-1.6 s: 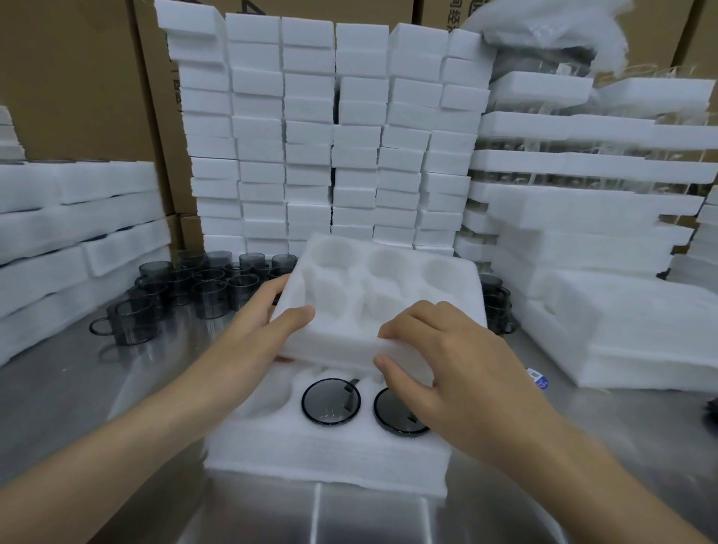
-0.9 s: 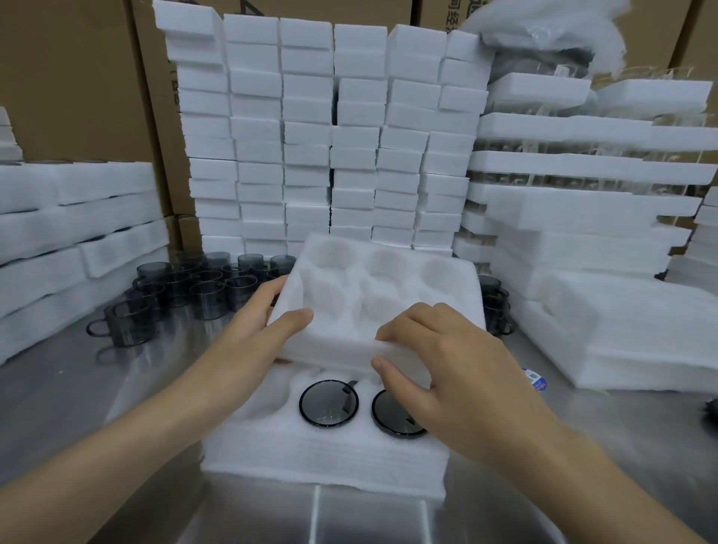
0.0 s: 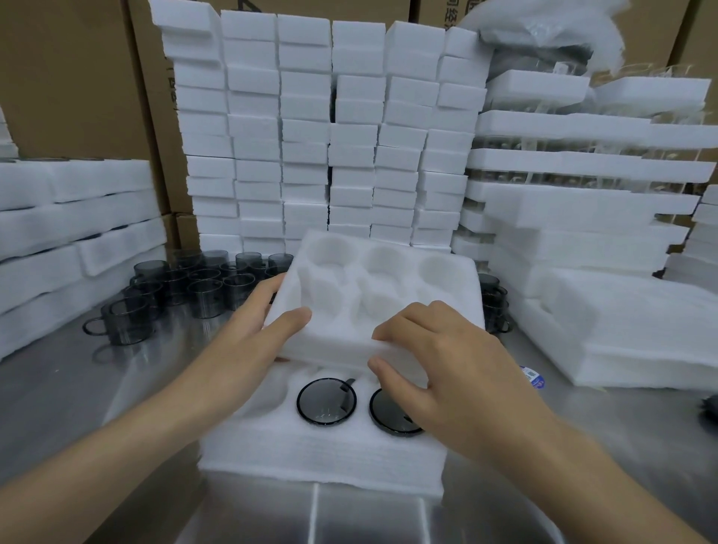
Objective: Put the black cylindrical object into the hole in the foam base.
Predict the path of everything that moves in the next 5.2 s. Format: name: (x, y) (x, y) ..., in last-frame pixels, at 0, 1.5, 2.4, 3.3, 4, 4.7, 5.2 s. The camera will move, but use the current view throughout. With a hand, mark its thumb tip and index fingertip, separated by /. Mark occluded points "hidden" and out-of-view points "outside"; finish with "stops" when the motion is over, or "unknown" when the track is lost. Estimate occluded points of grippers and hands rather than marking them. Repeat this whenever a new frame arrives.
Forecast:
empty white foam tray with six holes: (376, 304) (377, 304) (378, 303) (364, 279) (376, 299) (517, 150) (604, 261)
left hand: (304, 302)/(312, 270) (305, 303)/(310, 267) (309, 304)/(313, 267) (290, 319)/(293, 276) (276, 276)/(288, 276) (280, 285)/(306, 303) (284, 289)/(310, 307)
right hand: (378, 354)/(374, 341) (376, 356)/(376, 344) (375, 356)/(375, 342) (389, 349)/(387, 308) (428, 312)/(426, 298) (520, 240)/(521, 219) (669, 305)/(646, 281)

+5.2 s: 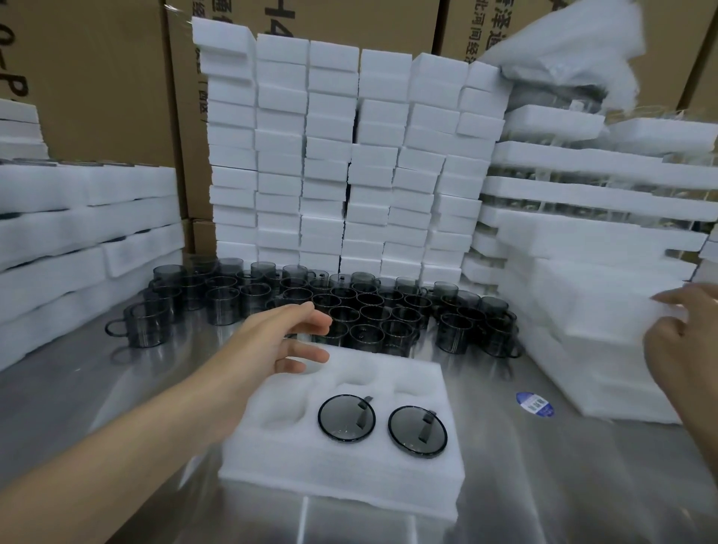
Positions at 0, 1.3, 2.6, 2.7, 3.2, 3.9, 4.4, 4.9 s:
smoky black glass cup: hidden hidden (394, 371) (394, 370) (390, 332) (377, 327) (364, 343) (371, 331)
left hand: (308, 304)/(331, 323) (315, 348)/(336, 339) (394, 407)/(392, 315) (395, 410)/(391, 318) (363, 328)/(377, 299) (366, 369)/(371, 298) (345, 297)/(366, 382) (349, 297)/(379, 359)
right hand: (680, 342)/(658, 318) (436, 388)/(431, 393) (404, 403)/(383, 325) (403, 402)/(383, 323) (403, 372)/(417, 302) (406, 364)/(405, 308) (408, 354)/(396, 341) (404, 363)/(388, 340)

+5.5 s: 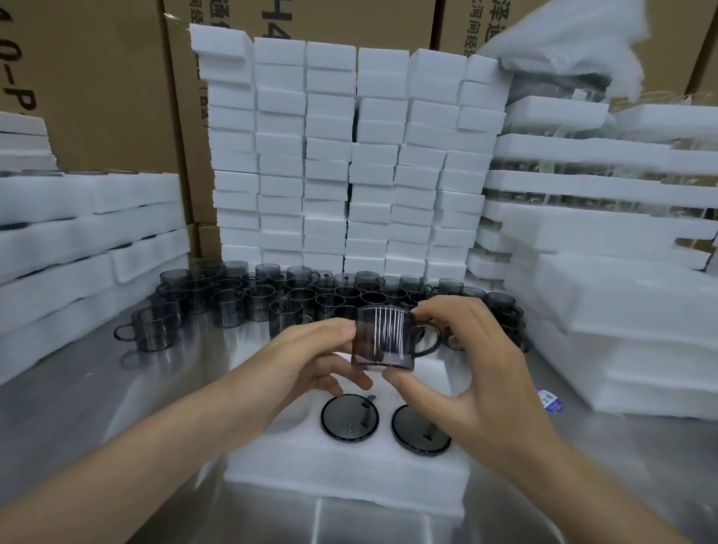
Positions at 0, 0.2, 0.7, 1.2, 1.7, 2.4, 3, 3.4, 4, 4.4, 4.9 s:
smoky black glass cup: (384, 338) (397, 377) (389, 364) (396, 336) (387, 383) (296, 384) (307, 382) (304, 382) (310, 394) (311, 404) (304, 408)
left hand: (358, 327)/(386, 337) (373, 359)/(386, 345) (362, 345)/(380, 325) (358, 332)/(364, 319) (381, 390)/(391, 354) (296, 410)/(306, 367) (339, 420)/(360, 342) (342, 405)/(363, 361) (366, 402)/(378, 345) (362, 407)/(380, 361) (343, 374)/(365, 354)
right hand: (394, 371)/(414, 321) (376, 389)/(388, 352) (373, 398)/(382, 310) (392, 370)/(404, 307) (363, 408)/(363, 333) (414, 383)/(442, 411) (416, 379)/(454, 405) (416, 382)/(456, 403) (417, 380)/(454, 407) (416, 378)/(449, 407) (413, 380)/(438, 407)

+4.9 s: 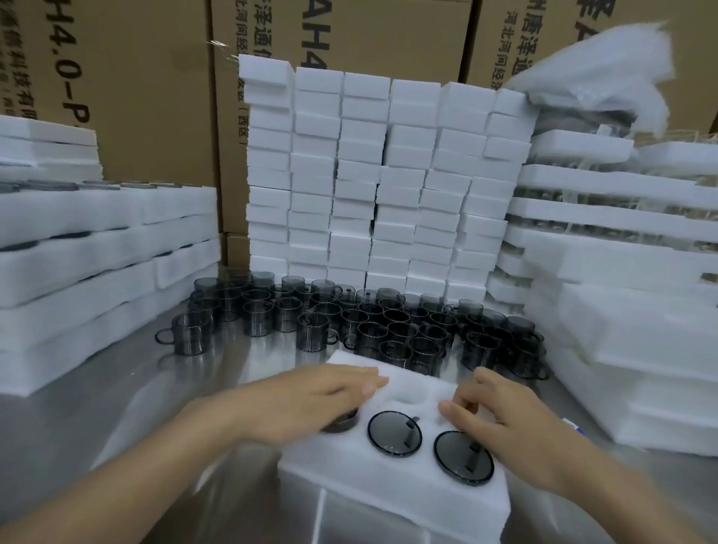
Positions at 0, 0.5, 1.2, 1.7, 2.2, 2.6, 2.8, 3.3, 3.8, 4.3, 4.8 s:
smoky black glass cup: (340, 421) (350, 414) (365, 412) (377, 411) stops
smoky black glass cup: (313, 332) (313, 332) (313, 332) (313, 332) (313, 336) (314, 339) (314, 340) (395, 332) (431, 383) (436, 362) (425, 353)
left hand: (378, 390)/(394, 372) (374, 398)/(381, 394) (402, 404)/(423, 373) (337, 389)/(352, 360) (340, 342)/(371, 323) (331, 338)/(330, 308) (324, 336)/(317, 321) (419, 340)/(422, 329) (450, 415)/(458, 406) (447, 416)/(451, 330) (431, 404)/(429, 311)
right hand: (441, 401)/(463, 428) (443, 400)/(457, 425) (442, 399)/(459, 423) (442, 399)/(462, 425) (442, 399)/(461, 424) (442, 399)/(463, 425) (443, 400)/(463, 425) (443, 396)/(442, 383) (450, 420)/(425, 349) (436, 400)/(447, 324) (438, 393)/(443, 318)

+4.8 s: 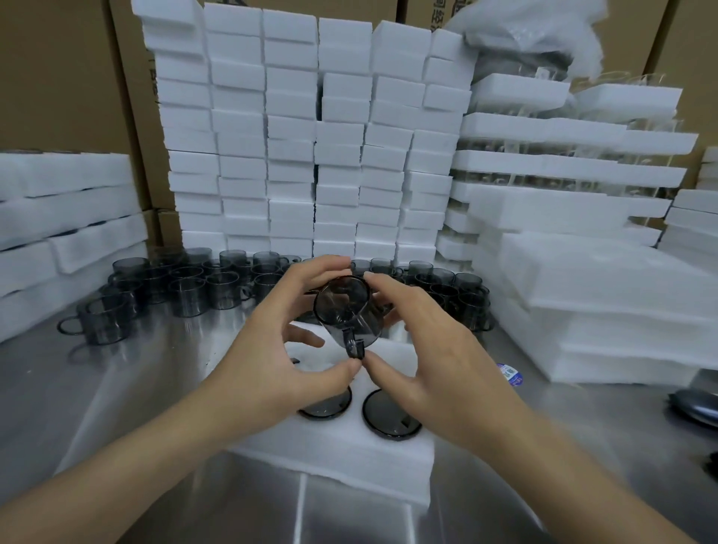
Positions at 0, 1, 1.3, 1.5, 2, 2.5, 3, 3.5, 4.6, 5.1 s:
smoky black glass cup: (349, 312) (342, 317) (348, 314) (348, 316) (350, 323) (351, 340) (350, 350) (352, 356) stops
left hand: (357, 365)/(349, 266) (313, 282)/(348, 296) (320, 287)/(353, 313) (322, 287)/(353, 315) (319, 304)/(348, 278) (351, 340)/(360, 310) (353, 340)/(363, 319) (356, 334)/(362, 331) stops
right hand: (365, 353)/(367, 273) (356, 348)/(362, 289) (373, 325)/(358, 313) (373, 323)/(357, 323) (374, 350)/(366, 294) (387, 348)/(361, 298) (375, 357)/(353, 307) (381, 364)/(348, 313) stops

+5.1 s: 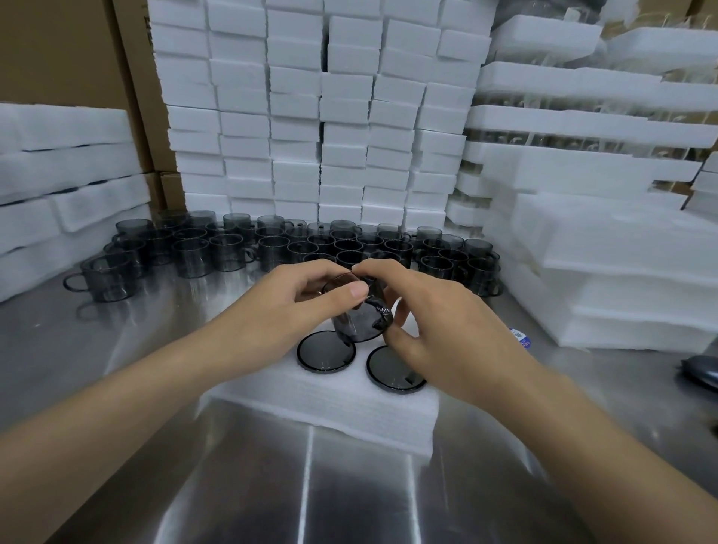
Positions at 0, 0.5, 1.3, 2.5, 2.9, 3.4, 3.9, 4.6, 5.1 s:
smoky black glass cup: (358, 308) (358, 307) (357, 308) (354, 291) (348, 288) (371, 278) (366, 275) (382, 282) (376, 294)
left hand: (361, 283)/(371, 288) (360, 285)/(373, 288) (363, 284)/(372, 289) (358, 281)/(372, 275) (353, 269)/(366, 279) (345, 254)/(362, 273) (335, 253)/(355, 277) (348, 269)/(368, 278) (368, 311)/(372, 282)
right hand: (385, 324)/(350, 269) (386, 324)/(349, 270) (388, 324)/(351, 271) (356, 322)/(367, 274) (355, 318)/(367, 293) (366, 303)/(385, 261) (357, 312)/(379, 252) (360, 307)/(378, 259) (354, 319)/(363, 268)

